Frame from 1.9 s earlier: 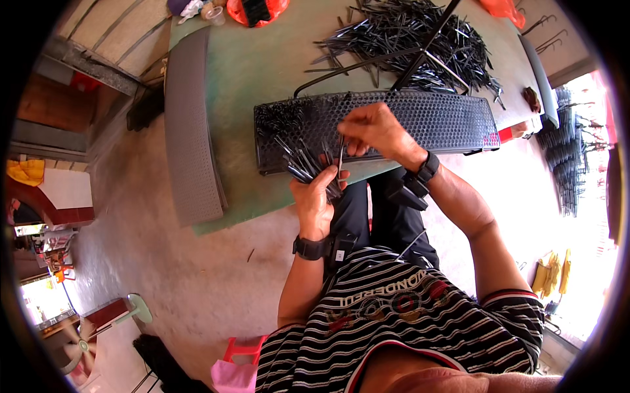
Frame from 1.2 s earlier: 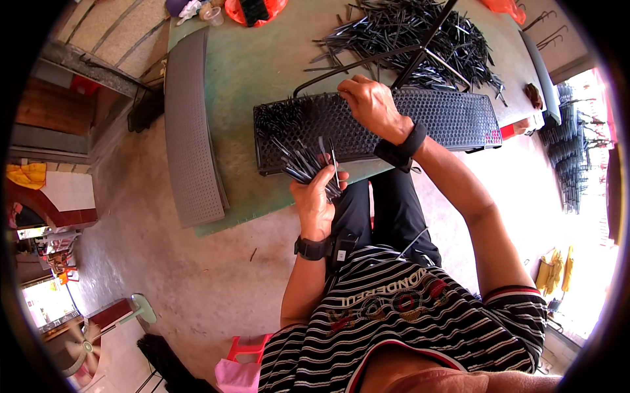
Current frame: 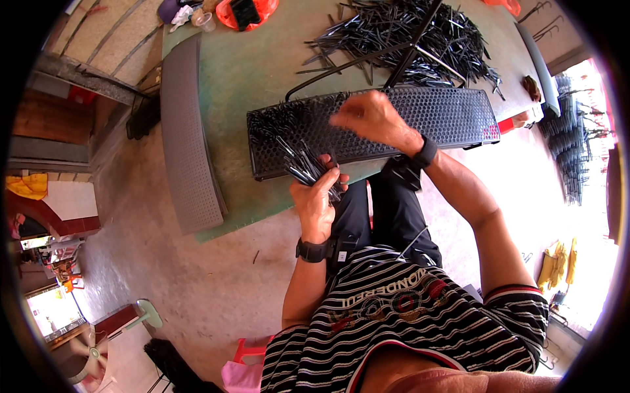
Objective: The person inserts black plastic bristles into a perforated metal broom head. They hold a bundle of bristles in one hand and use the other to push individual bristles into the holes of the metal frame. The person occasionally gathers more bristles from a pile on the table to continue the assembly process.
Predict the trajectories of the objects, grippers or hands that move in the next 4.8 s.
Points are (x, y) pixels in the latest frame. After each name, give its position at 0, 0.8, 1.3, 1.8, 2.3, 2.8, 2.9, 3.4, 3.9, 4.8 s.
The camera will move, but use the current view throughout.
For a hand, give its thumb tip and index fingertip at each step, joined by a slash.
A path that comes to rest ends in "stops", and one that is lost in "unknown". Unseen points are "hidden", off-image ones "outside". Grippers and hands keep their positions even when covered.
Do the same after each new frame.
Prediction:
bundle of black plastic bristles: (310, 169) (318, 170) (320, 173) (327, 173) (326, 174) (335, 173) (331, 177) (306, 182) (306, 180) (296, 183)
black plastic bristle: hidden hidden hidden hidden hidden hidden (338, 136) (342, 100) hidden hidden
left hand: (337, 169)/(329, 160) (339, 173)/(331, 162) (342, 172)/(336, 162) (348, 176)/(344, 167) (349, 183)/(344, 173) (356, 186)/(351, 177) (352, 187)/(347, 178) (323, 183)/(321, 174) (324, 177)/(321, 173) (312, 180)/(310, 179)
right hand: (338, 120)/(342, 116) (356, 86)/(362, 82) (348, 134)/(347, 137) (366, 82)/(372, 77) (359, 87)/(368, 87) (332, 136)/(331, 133) (342, 108)/(338, 109) (344, 85)/(349, 79) (336, 86)/(343, 78) (334, 110)/(339, 112)

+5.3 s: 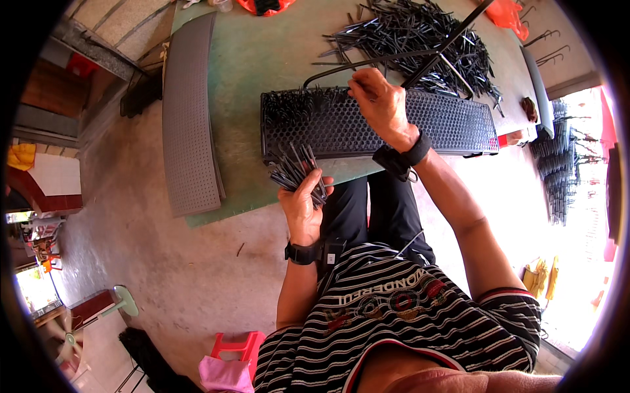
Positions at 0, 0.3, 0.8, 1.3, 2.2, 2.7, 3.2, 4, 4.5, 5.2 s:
bundle of black plastic bristles: (299, 173) (298, 173) (313, 172) (312, 173) (304, 169) (312, 174) (310, 175) (320, 174) (320, 174) (311, 173)
left hand: (317, 171)/(313, 167) (315, 171)/(311, 167) (335, 170)/(329, 164) (328, 167)/(327, 163) (323, 168)/(317, 161) (330, 176)/(328, 168) (331, 179)/(329, 171) (343, 181)/(340, 174) (342, 183)/(339, 175) (331, 170)/(328, 163)
right hand: (353, 85)/(357, 78) (337, 96)/(340, 92) (330, 157)/(332, 157) (336, 154)/(339, 158) (342, 192)/(340, 165) (357, 96)/(360, 87) (344, 87)/(349, 79) (343, 95)/(347, 90) (329, 123)/(333, 117) (332, 140)/(332, 147)

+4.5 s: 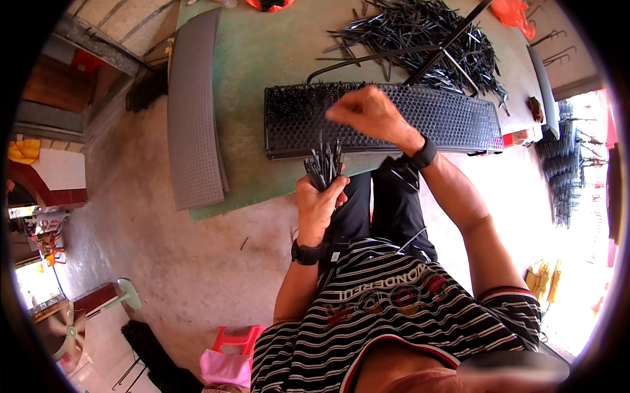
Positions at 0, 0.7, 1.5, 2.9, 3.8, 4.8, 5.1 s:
bundle of black plastic bristles: (324, 168) (314, 167) (308, 168) (306, 170) (304, 171) (301, 172) (294, 173)
left hand: (345, 177)/(342, 170) (335, 165)/(331, 158) (328, 169)/(325, 162) (324, 166)/(322, 162) (324, 166)/(318, 158) (314, 167)/(312, 161) (307, 166)/(307, 159)
right hand: (333, 118)/(337, 112) (335, 135)/(336, 141) (332, 91)/(336, 89) (339, 103)/(342, 95) (333, 117)/(333, 116) (330, 107)/(320, 97) (335, 178)/(321, 166)

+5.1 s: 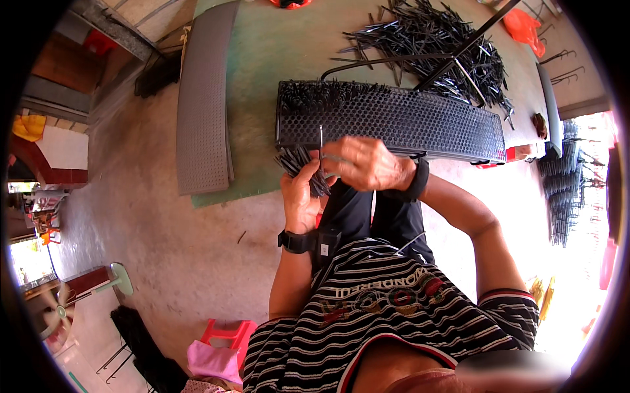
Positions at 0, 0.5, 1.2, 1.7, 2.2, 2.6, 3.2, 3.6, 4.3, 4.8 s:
bundle of black plastic bristles: (301, 166) (311, 164) (304, 168) (300, 168) (298, 168) (305, 165) (303, 164) (314, 164) (309, 165) (328, 164)
left hand: (315, 160)/(315, 153) (320, 159)/(326, 155) (325, 166)/(322, 160) (317, 167)/(316, 161) (318, 166)/(315, 160) (324, 161)/(320, 152) (319, 164)/(315, 155) (327, 157)/(327, 153) (321, 162)/(321, 158) (335, 159)/(339, 151)
right hand: (341, 173)/(330, 159) (345, 182)/(332, 164) (335, 141)/(335, 138) (329, 95)/(338, 83) (315, 106)/(316, 102) (337, 94)/(338, 87) (321, 109)/(323, 104) (331, 134)/(334, 140) (331, 106)/(332, 100) (335, 128)/(337, 127)

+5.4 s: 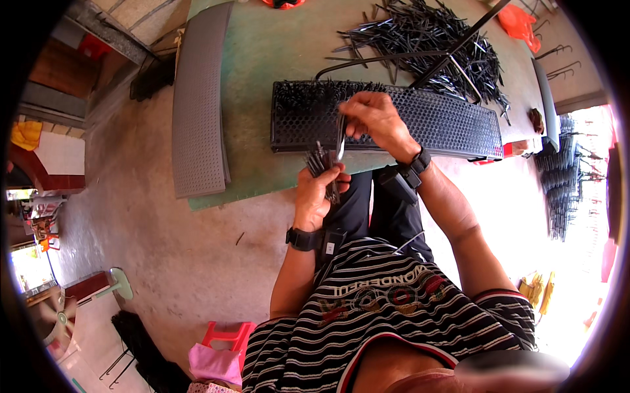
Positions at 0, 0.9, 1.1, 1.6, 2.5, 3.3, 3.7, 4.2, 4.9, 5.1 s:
left hand: (336, 165)/(336, 156) (324, 154)/(323, 149) (329, 158)/(328, 153) (336, 161)/(333, 159) (330, 155)/(327, 147) (333, 161)/(330, 151) (343, 163)/(341, 150) (337, 162)/(334, 151) (348, 164)/(344, 155) (352, 167)/(349, 158)
right hand: (341, 106)/(343, 114) (344, 177)/(341, 168) (343, 164)/(347, 155) (357, 92)/(368, 81) (354, 180)/(343, 170) (343, 100)/(344, 95) (342, 114)/(344, 116) (343, 102)/(345, 95) (335, 140)/(335, 139) (344, 114)/(345, 116)

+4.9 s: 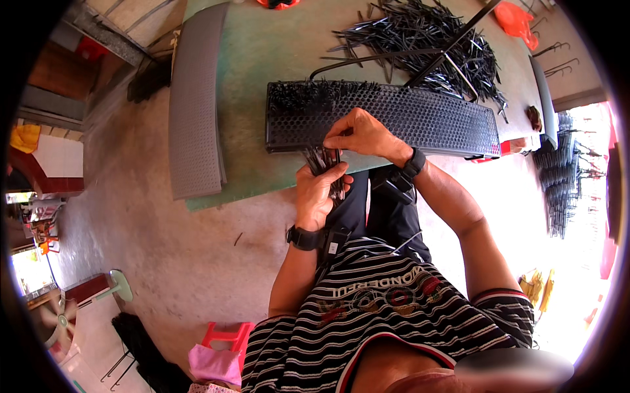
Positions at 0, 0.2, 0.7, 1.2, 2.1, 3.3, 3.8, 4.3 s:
bundle of black plastic bristles: (326, 165) (328, 166) (327, 165) (330, 165) (330, 166) (339, 166) (336, 165) (346, 161)
left hand: (344, 163)/(340, 155) (348, 167)/(345, 158) (340, 163)/(341, 156) (345, 165)/(344, 157) (345, 166)/(346, 159) (353, 166)/(353, 157) (349, 164)/(351, 157) (357, 166)/(358, 158)
right hand: (331, 140)/(331, 138) (339, 114)/(340, 116) (336, 96)/(340, 89) (324, 135)/(325, 130) (337, 94)/(341, 89) (366, 82)/(362, 81) (339, 104)/(335, 101) (340, 124)/(343, 123)

